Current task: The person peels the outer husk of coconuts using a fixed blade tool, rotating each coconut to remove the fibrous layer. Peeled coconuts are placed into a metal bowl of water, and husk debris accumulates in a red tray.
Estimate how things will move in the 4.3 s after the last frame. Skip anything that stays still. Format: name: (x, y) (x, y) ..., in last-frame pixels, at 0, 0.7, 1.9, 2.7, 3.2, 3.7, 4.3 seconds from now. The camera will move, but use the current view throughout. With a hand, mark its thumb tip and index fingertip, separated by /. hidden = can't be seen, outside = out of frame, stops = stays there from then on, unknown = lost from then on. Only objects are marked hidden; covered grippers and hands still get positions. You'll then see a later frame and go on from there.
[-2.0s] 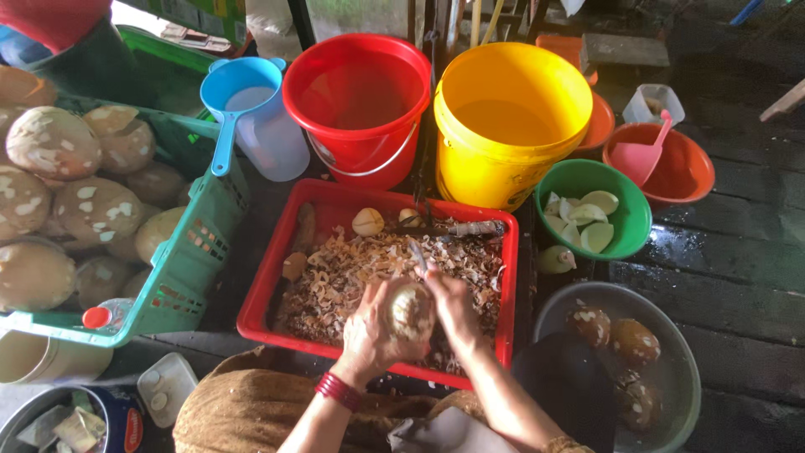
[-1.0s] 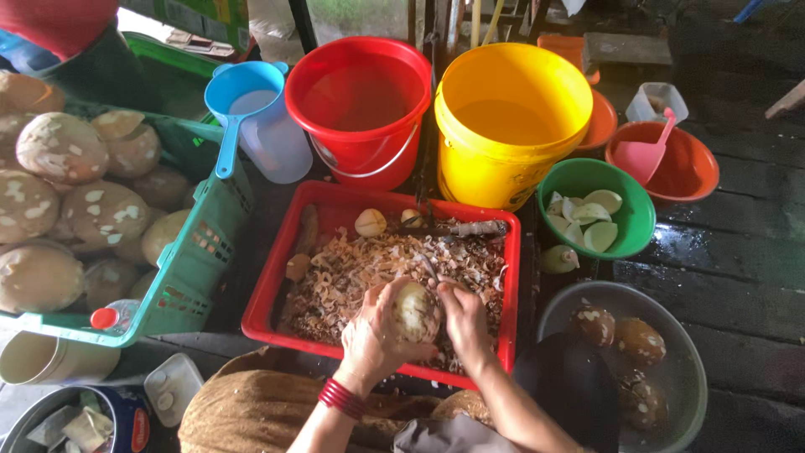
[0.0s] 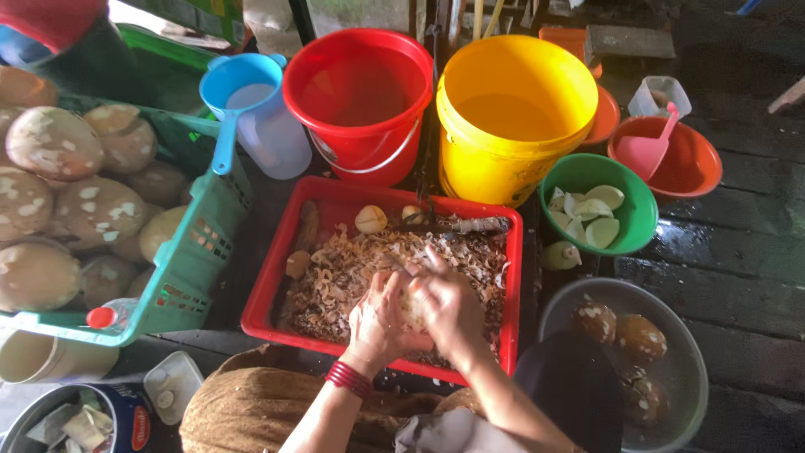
black-handled peeling blade: (420, 271) hidden (435, 261) (436, 256) (433, 259) (429, 262) (437, 259)
left hand: (432, 339)/(405, 274) (426, 322)/(412, 274) (424, 349)/(396, 282) (430, 345)/(388, 271) (432, 327)/(411, 273) (430, 338)/(416, 278) (432, 339)/(410, 273)
right hand: (418, 291)/(415, 297) (413, 289)/(415, 294) (451, 281)/(435, 276) (445, 278)/(429, 274) (432, 281)/(423, 277) (430, 281)/(426, 266) (436, 278)/(430, 276)

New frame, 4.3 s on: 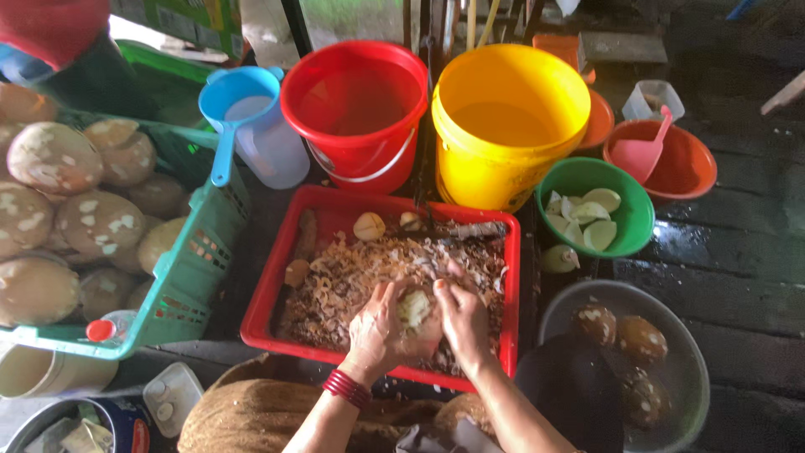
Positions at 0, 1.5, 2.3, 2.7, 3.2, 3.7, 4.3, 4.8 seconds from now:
peeled coconut: (416, 317) (406, 311) (414, 320) (405, 321) (400, 323) (413, 323) (407, 325) (419, 322)
black-handled peeling blade: (435, 269) (387, 314) (440, 278) (422, 280) (400, 281) (416, 273) (396, 288) (441, 269)
right hand: (434, 289)/(428, 286) (416, 304)/(414, 303) (436, 301)/(424, 300) (420, 304)/(411, 297) (417, 308)/(412, 295) (423, 289)/(420, 294) (421, 285)/(417, 277) (451, 288)/(438, 279)

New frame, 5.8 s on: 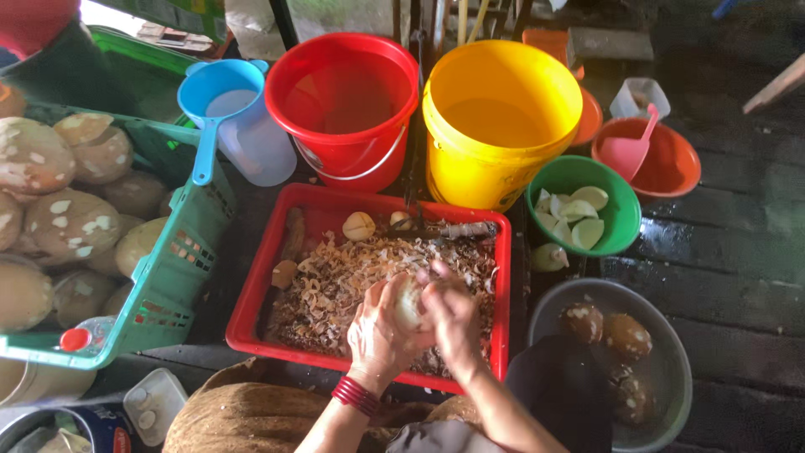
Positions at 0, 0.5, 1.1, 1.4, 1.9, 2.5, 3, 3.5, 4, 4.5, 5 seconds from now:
black-handled peeling blade: (404, 295) (388, 312) (425, 276) (440, 262) (424, 264) hidden hidden hidden (427, 267) (434, 254) (393, 291)
left hand: (430, 325)/(403, 274) (422, 311)/(407, 269) (425, 330)/(406, 274) (427, 340)/(412, 275) (427, 327)/(408, 267) (428, 343)/(412, 279) (433, 337)/(410, 279) (430, 346)/(409, 290) (424, 350)/(409, 280) (425, 353)/(395, 277) (436, 338)/(405, 279)
right hand: (427, 297)/(423, 281) (420, 299)/(419, 295) (417, 286)/(414, 277) (442, 272)/(432, 272) (430, 280)/(422, 277) (429, 291)/(424, 293) (428, 296)/(425, 291) (421, 292)/(423, 289) (419, 274)/(423, 259) (442, 271)/(436, 264) (412, 282)/(414, 267)

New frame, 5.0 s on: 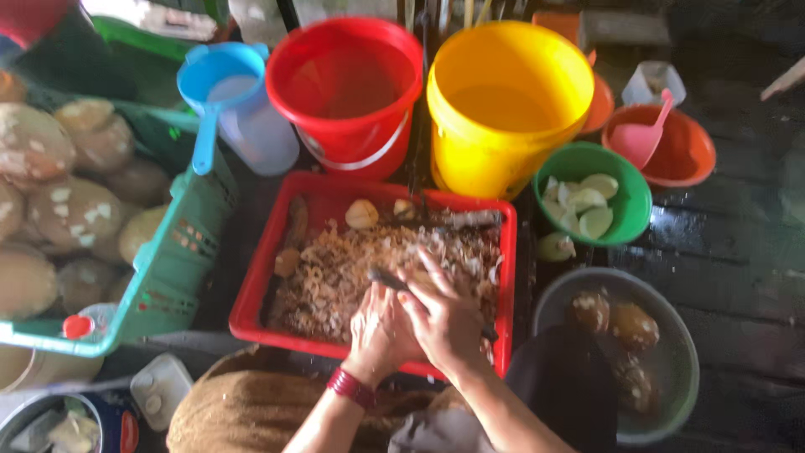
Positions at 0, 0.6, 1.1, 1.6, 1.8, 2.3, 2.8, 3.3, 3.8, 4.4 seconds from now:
peeled coconut: (407, 308) (364, 310) (353, 292) (360, 283) (358, 283) (356, 290) (356, 300) (353, 292) (335, 281) (362, 296)
black-handled peeling blade: (395, 283) (476, 275) (483, 297) (490, 320) stops
large knife with wrapped handle: (450, 220) (450, 220) (450, 220) (448, 223) (444, 224) (443, 290) (375, 342) (374, 333) (403, 373) (391, 367)
left hand: (439, 331)/(406, 270) (318, 307)/(364, 283) (304, 289)/(352, 267) (309, 281)/(356, 259) (307, 284)/(353, 261) (310, 297)/(359, 267) (308, 304)/(354, 272) (319, 310)/(360, 277) (276, 290)/(332, 263) (303, 280)/(364, 268)
right hand: (414, 275)/(416, 258) (459, 273)/(458, 267) (460, 264)/(459, 251) (493, 226)/(476, 211) (489, 235)/(477, 223) (465, 335)/(470, 302) (411, 363)/(410, 354) (403, 358)/(395, 346) (417, 390)/(415, 364) (406, 374)/(405, 350)

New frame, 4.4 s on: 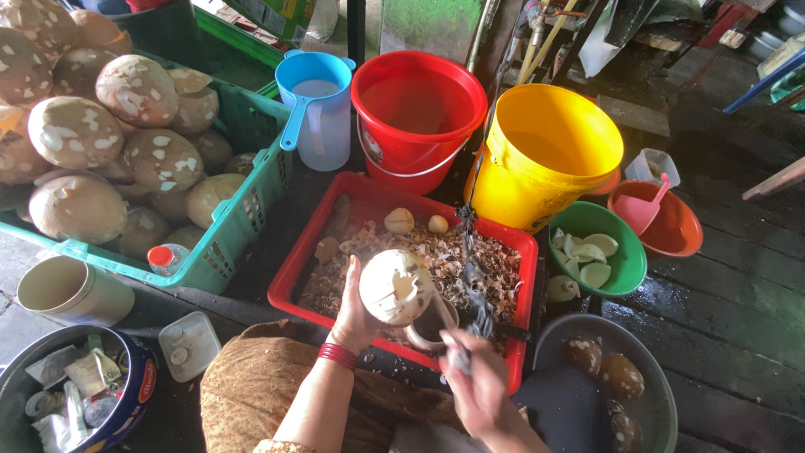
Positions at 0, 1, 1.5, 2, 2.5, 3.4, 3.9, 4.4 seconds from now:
peeled coconut: (396, 287) (402, 285) (405, 287) (438, 316) (431, 317) (448, 295) (456, 276) (460, 294)
large knife with wrapped handle: (448, 325) (495, 309) (415, 275) (508, 300) stops
small yellow coconut sprout: hidden hidden hidden hidden hidden (451, 290) (470, 293) (463, 358)
left hand: (351, 262)/(400, 265) (394, 302)/(376, 243) (400, 289)/(370, 258) (433, 326)/(425, 282) (453, 331)/(435, 286) (424, 314)/(425, 259) (404, 293)/(426, 266) (450, 285)/(436, 263)
right hand: (446, 344)/(444, 327) (459, 340)/(458, 324) (444, 306)/(456, 302) (460, 347)/(453, 273) (446, 340)/(442, 287) (466, 313)/(474, 270) (481, 280)/(466, 263) (477, 299)/(484, 271)

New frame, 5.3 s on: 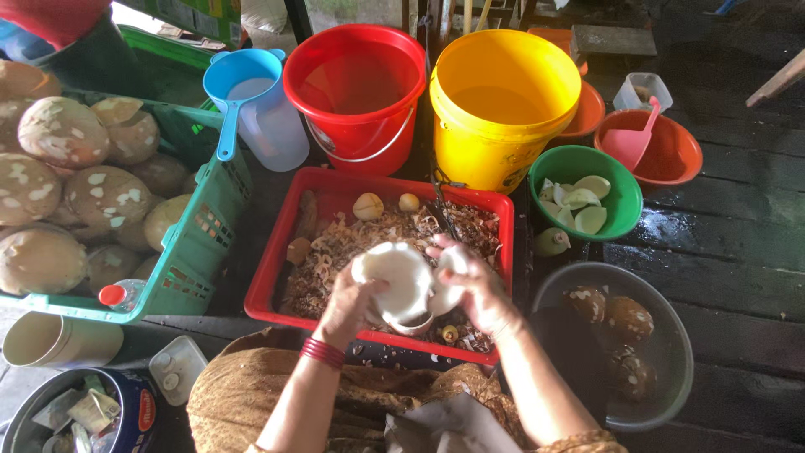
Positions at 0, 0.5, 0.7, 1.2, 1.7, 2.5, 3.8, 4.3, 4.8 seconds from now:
peeled coconut: (409, 279) (430, 267) (434, 267) (451, 260) (461, 239) (420, 220) (421, 217) (385, 171) (575, 263)
white coconut flesh piece: hidden hidden hidden (395, 284) (400, 285) (370, 275) (364, 281) (305, 258) (324, 274)
left hand: (381, 275)/(386, 251) (428, 289)/(405, 249) (445, 291)/(412, 243) (402, 279)/(392, 244) (402, 289)/(392, 255) (363, 276)/(352, 261) (329, 268)/(351, 249) (282, 252)/(294, 231) (304, 268)/(312, 249)
right hand: (449, 275)/(438, 238) (455, 264)/(451, 247) (459, 261)/(465, 235) (471, 253)/(472, 235) (470, 249)/(471, 234) (461, 286)/(440, 255) (414, 218)/(434, 200) (414, 179)/(406, 155) (592, 282)/(595, 258)

